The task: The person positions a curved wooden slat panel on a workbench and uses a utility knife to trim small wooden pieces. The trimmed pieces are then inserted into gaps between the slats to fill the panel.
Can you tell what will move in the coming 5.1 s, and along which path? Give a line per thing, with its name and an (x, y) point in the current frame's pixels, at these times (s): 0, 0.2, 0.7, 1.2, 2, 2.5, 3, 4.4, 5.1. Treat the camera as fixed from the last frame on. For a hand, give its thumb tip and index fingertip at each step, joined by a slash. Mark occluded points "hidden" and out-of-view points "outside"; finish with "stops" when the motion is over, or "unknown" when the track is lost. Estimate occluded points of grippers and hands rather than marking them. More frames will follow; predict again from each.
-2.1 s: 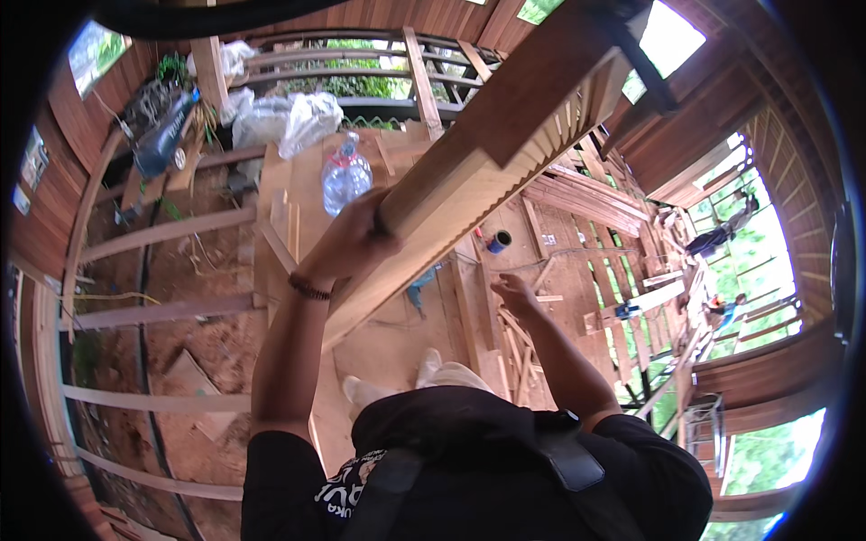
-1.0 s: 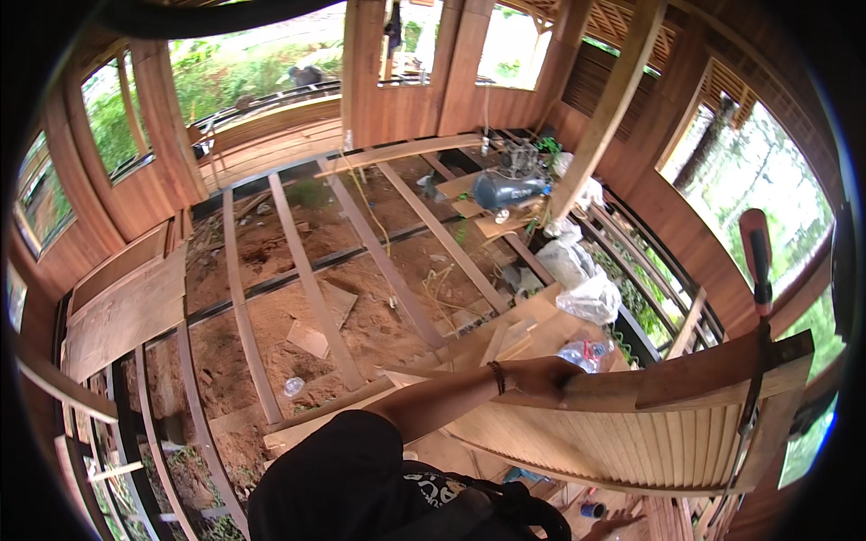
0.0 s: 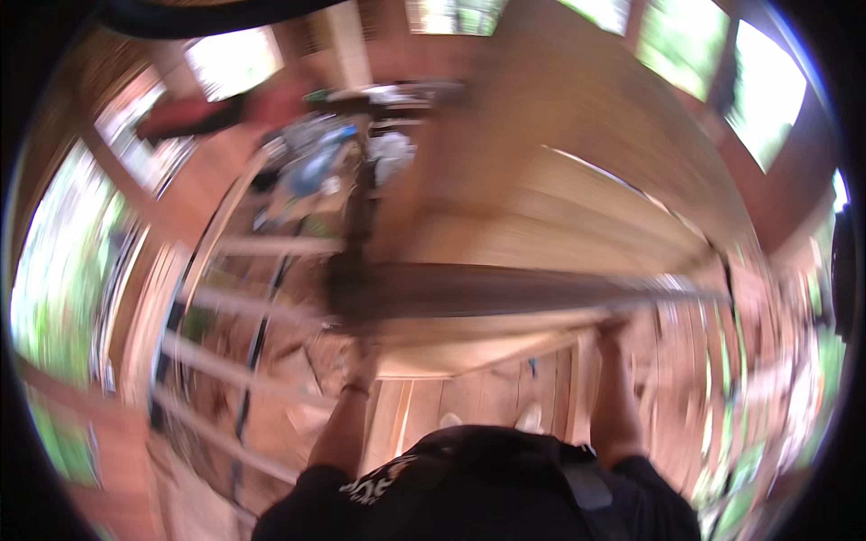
louvered wooden panel with attached bar clamp: (521, 264) (509, 261) (562, 341) (525, 388) (503, 387) (477, 392) (501, 401) (509, 403) (526, 385)
left hand: (383, 337)/(374, 325) (372, 312)/(369, 303) (502, 286)/(482, 278) (549, 320)/(522, 315) (510, 309)/(488, 308) (477, 317)/(455, 315) (530, 337)/(505, 333) (520, 351)/(515, 342) (602, 328)/(614, 319)
right hand: (643, 313)/(623, 301) (650, 340)/(635, 319) (618, 429)/(605, 416) (570, 470)/(551, 468) (549, 451)/(530, 451) (524, 453)/(503, 451) (554, 463)/(538, 462) (556, 454)/(542, 458) (493, 511)/(490, 516)

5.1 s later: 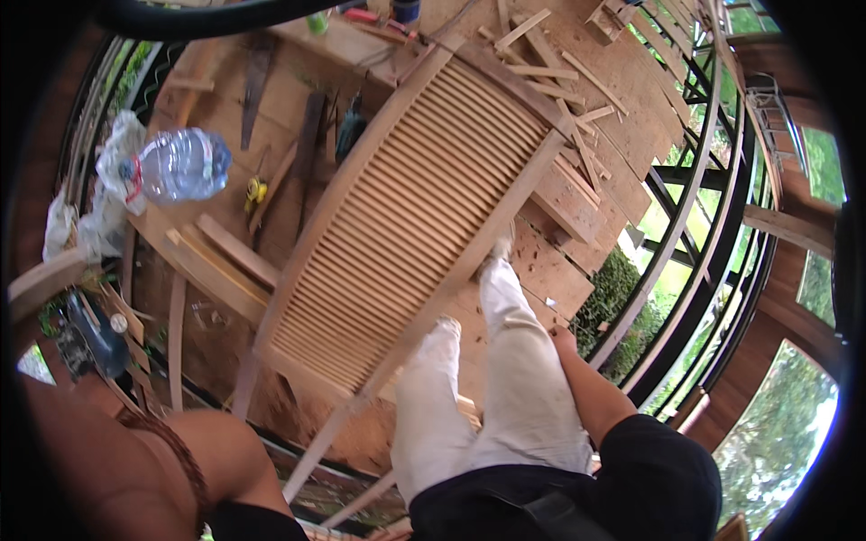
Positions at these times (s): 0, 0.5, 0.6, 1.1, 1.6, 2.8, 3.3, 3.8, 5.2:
thin light wooden slat: (579, 146) (579, 146) (579, 146) (572, 133) (619, 154) (494, 99) (500, 97) (497, 96) (489, 91)
right hand: (546, 332)/(550, 335) (558, 287)/(560, 290) (562, 262)/(565, 266) (584, 181)/(591, 170) (603, 182)/(610, 179) (526, 132)/(519, 117) (528, 129)/(519, 112) (508, 117)/(503, 102) (509, 112)/(506, 99)

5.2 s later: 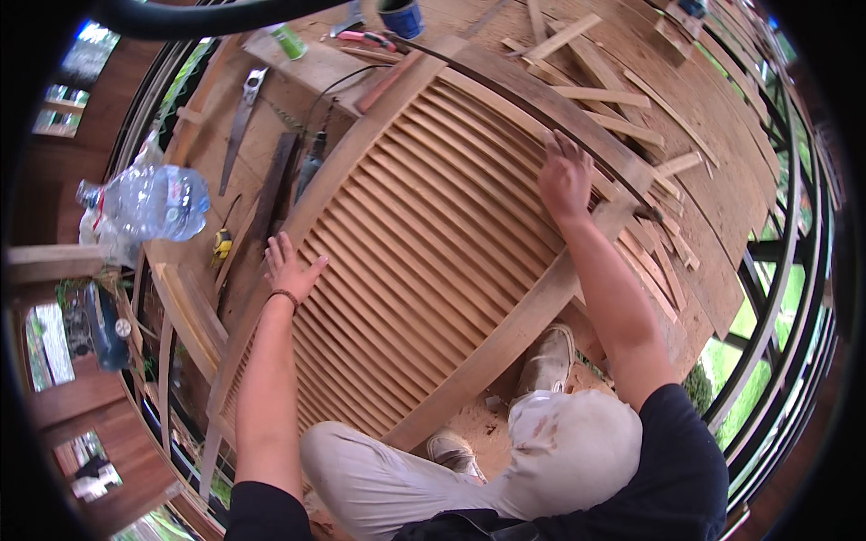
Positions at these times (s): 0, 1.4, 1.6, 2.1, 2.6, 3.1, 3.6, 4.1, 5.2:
thin light wooden slat: (521, 122) (537, 124) stops

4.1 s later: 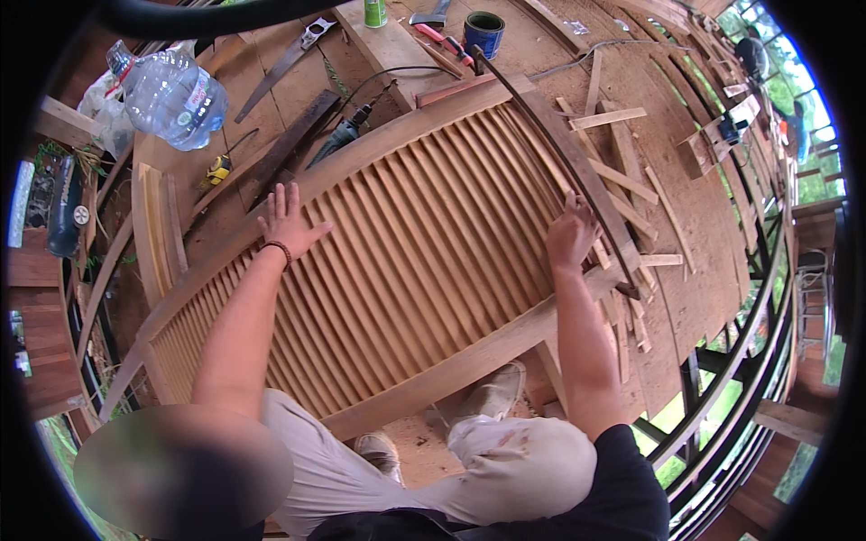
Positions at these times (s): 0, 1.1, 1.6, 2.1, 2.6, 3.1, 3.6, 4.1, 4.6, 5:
thin light wooden slat: (558, 179) (562, 181) (562, 176) (561, 177) (565, 178) (565, 187) (553, 183) (554, 184) (539, 185) (409, 238)
right hand: (569, 211)/(571, 193) (570, 214)/(573, 194) (572, 213)/(576, 194) (571, 212)/(574, 192) (576, 217)/(577, 194) (578, 227)/(581, 205) (564, 226)/(565, 202) (563, 223)/(565, 201) (549, 229)/(550, 204) (441, 311)/(452, 282)

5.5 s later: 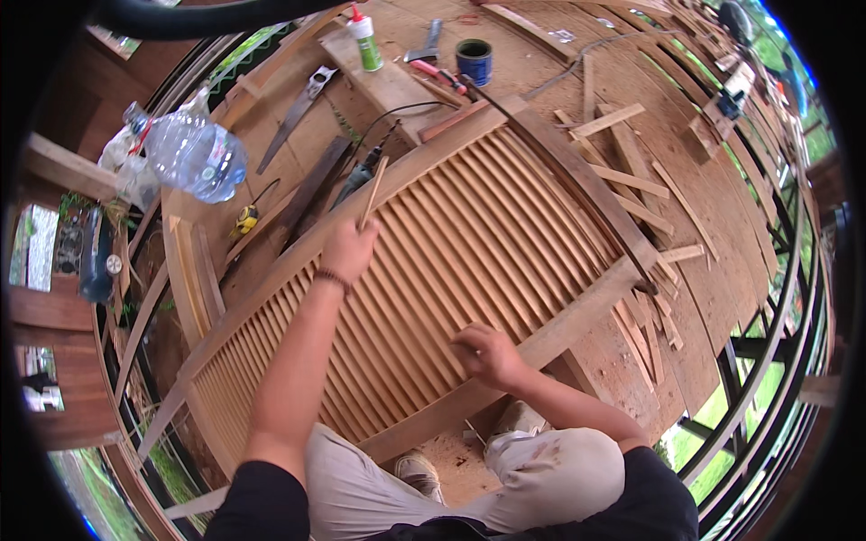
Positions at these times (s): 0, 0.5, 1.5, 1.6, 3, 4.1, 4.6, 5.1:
thin light wooden slat: (360, 223) (330, 229) (350, 224) (348, 226) (339, 228) (500, 387) (475, 321) (559, 208)
red utility knife: (424, 68) (424, 68) (440, 66) (437, 67) (419, 41) (613, 350) (530, 408) (581, 261)
left hand: (374, 218)/(369, 228) (372, 183)/(354, 195) (389, 191)/(370, 199) (388, 192)/(368, 201) (380, 181)/(363, 188) (523, 326)/(525, 317) (456, 277)/(449, 273) (504, 388)/(498, 339)
right hand: (455, 348)/(455, 341) (486, 197)/(489, 197) (446, 82)/(450, 83) (444, 84)/(449, 85) (458, 44)/(446, 40) (625, 330)/(621, 329) (515, 420)/(528, 381) (583, 272)/(585, 252)

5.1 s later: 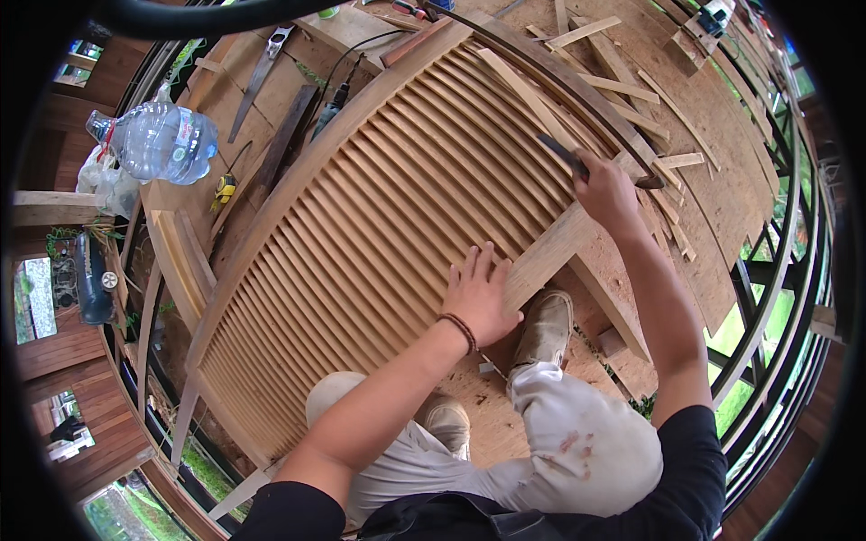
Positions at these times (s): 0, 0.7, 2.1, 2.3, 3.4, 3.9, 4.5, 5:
thin light wooden slat: (541, 111) (536, 100) (373, 269) (421, 337) (479, 387) (485, 388) stops
red utility knife: (575, 164) (561, 133) (580, 288) (603, 287) (578, 361) (577, 361) (571, 344) (561, 359)
left hand: (512, 309)/(497, 256) (497, 318)/(497, 266) (386, 158)/(401, 151) (457, 256)/(468, 253) (516, 371)/(507, 355) (519, 376)/(512, 358) (514, 370)/(516, 363) (522, 373)/(524, 372)
right hand: (579, 174)/(578, 155) (569, 143)/(567, 129) (575, 303)/(574, 282) (588, 311)/(597, 286) (586, 358)/(596, 353) (582, 358)/(592, 349) (582, 354)/(580, 321) (586, 356)/(594, 346)

